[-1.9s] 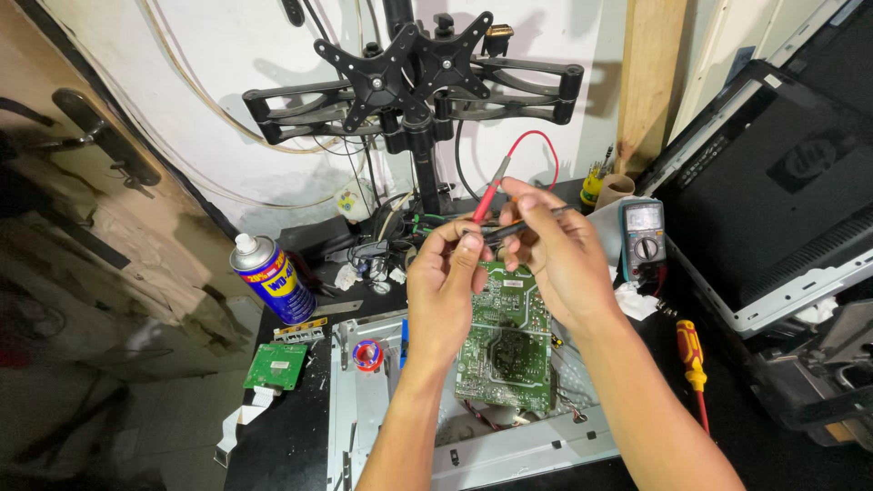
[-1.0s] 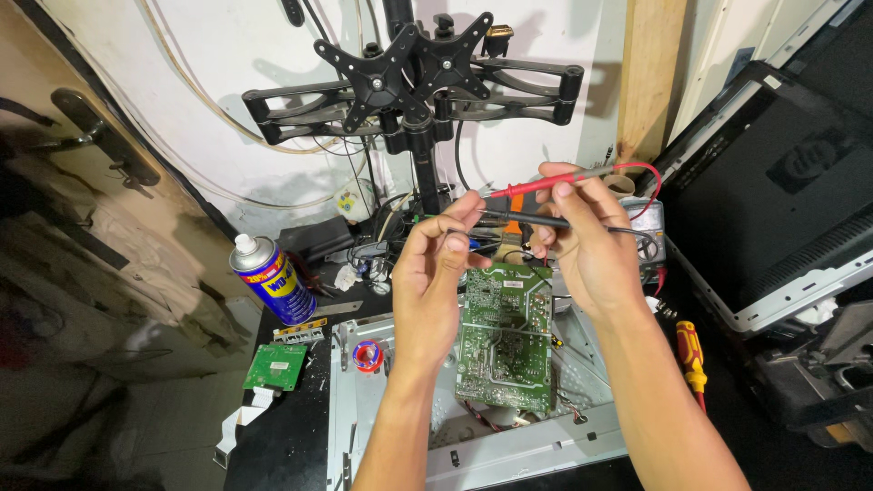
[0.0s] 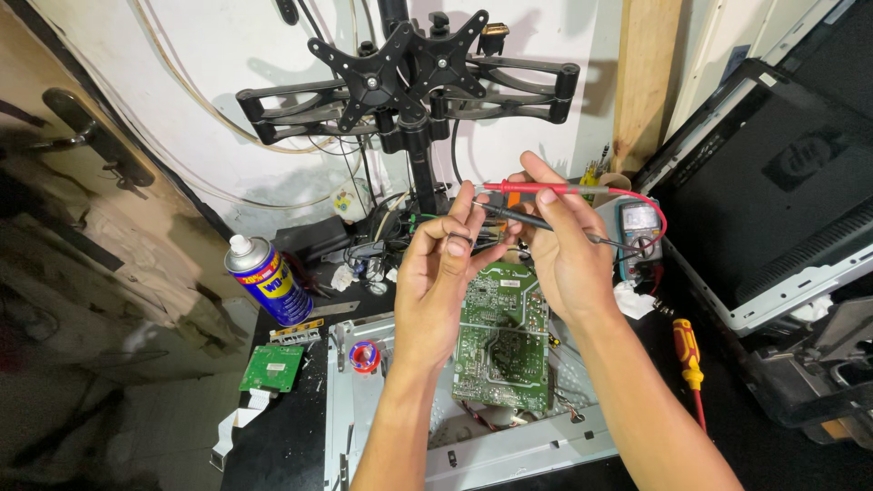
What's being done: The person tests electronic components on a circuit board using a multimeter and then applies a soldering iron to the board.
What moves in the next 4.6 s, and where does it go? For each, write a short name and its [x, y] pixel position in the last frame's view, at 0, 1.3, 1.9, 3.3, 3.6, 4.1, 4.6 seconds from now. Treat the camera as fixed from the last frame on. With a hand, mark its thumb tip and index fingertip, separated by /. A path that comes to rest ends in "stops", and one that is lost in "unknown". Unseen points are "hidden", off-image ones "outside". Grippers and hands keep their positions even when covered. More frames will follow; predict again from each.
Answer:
red and black multimeter probes: [537, 202] [545, 200] [541, 202] [507, 235] stops
small dark capacitor: [457, 237] [460, 241] [435, 232] stops
left hand: [458, 240]/[468, 234] [465, 242]/[472, 238] [431, 238]/[443, 228] [434, 240]/[435, 218] [433, 239]/[437, 218] [426, 234]/[434, 223] [429, 236]/[442, 229]
right hand: [549, 192]/[529, 162] [551, 193]/[534, 172] [561, 194]/[540, 179] [520, 233]/[503, 211] [516, 234]/[498, 216] [509, 236]/[487, 216] [511, 235]/[490, 217]

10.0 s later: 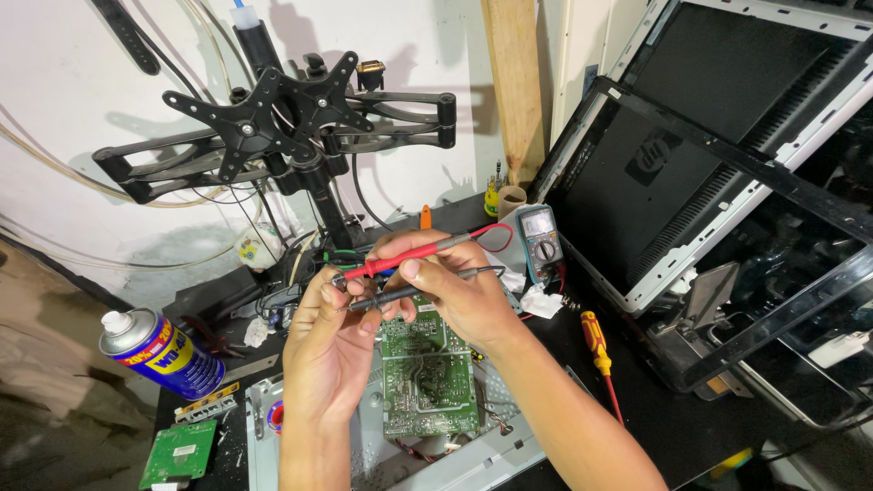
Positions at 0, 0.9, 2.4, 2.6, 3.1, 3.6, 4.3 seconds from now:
red and black multimeter probes: [401, 269] [405, 266] [430, 250] [431, 251] [432, 254] [430, 254] [417, 264]
small dark capacitor: [338, 282] [342, 280] [318, 271] [325, 271] [334, 272] [332, 274] [348, 280]
left hand: [326, 290]/[342, 274] [330, 287]/[348, 274] [312, 287]/[311, 264] [319, 288]/[320, 264] [330, 288]/[328, 263] [327, 288]/[327, 263] [340, 293]/[340, 271]
right hand: [410, 265]/[386, 255] [412, 263]/[387, 252] [429, 247]/[416, 235] [430, 247]/[419, 234] [434, 247]/[419, 236] [434, 251]/[417, 239] [425, 256]/[404, 245]

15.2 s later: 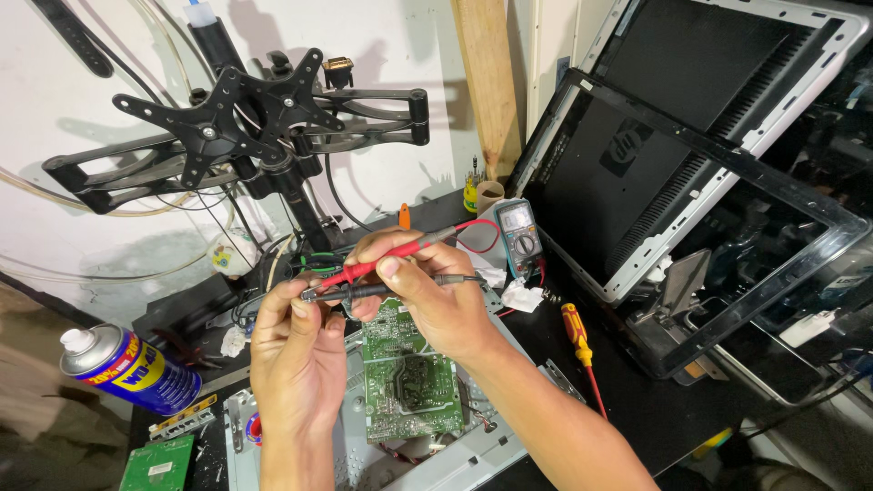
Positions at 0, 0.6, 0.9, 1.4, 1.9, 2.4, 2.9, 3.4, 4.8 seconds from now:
red and black multimeter probes: [379, 267] [384, 264] [424, 266] [413, 290] [413, 291] [416, 292] [475, 283] [465, 298] [474, 301]
small dark capacitor: [308, 295] [311, 289] [284, 293] [347, 281] [349, 283] [351, 288] [343, 293] [363, 291] [447, 211]
left hand: [300, 304]/[299, 286] [300, 299]/[300, 281] [274, 304]/[267, 290] [325, 300]/[330, 275] [325, 301]/[324, 282] [323, 304]/[324, 287] [321, 303]/[328, 284] [362, 301]/[364, 277] [473, 377]/[401, 305]
right hand: [388, 263]/[367, 259] [396, 252]/[372, 248] [425, 248]/[415, 245] [374, 281]/[365, 269] [377, 280]/[367, 271] [382, 276]/[370, 275] [441, 269]/[458, 276] [445, 284]/[486, 280] [455, 214]/[455, 204]

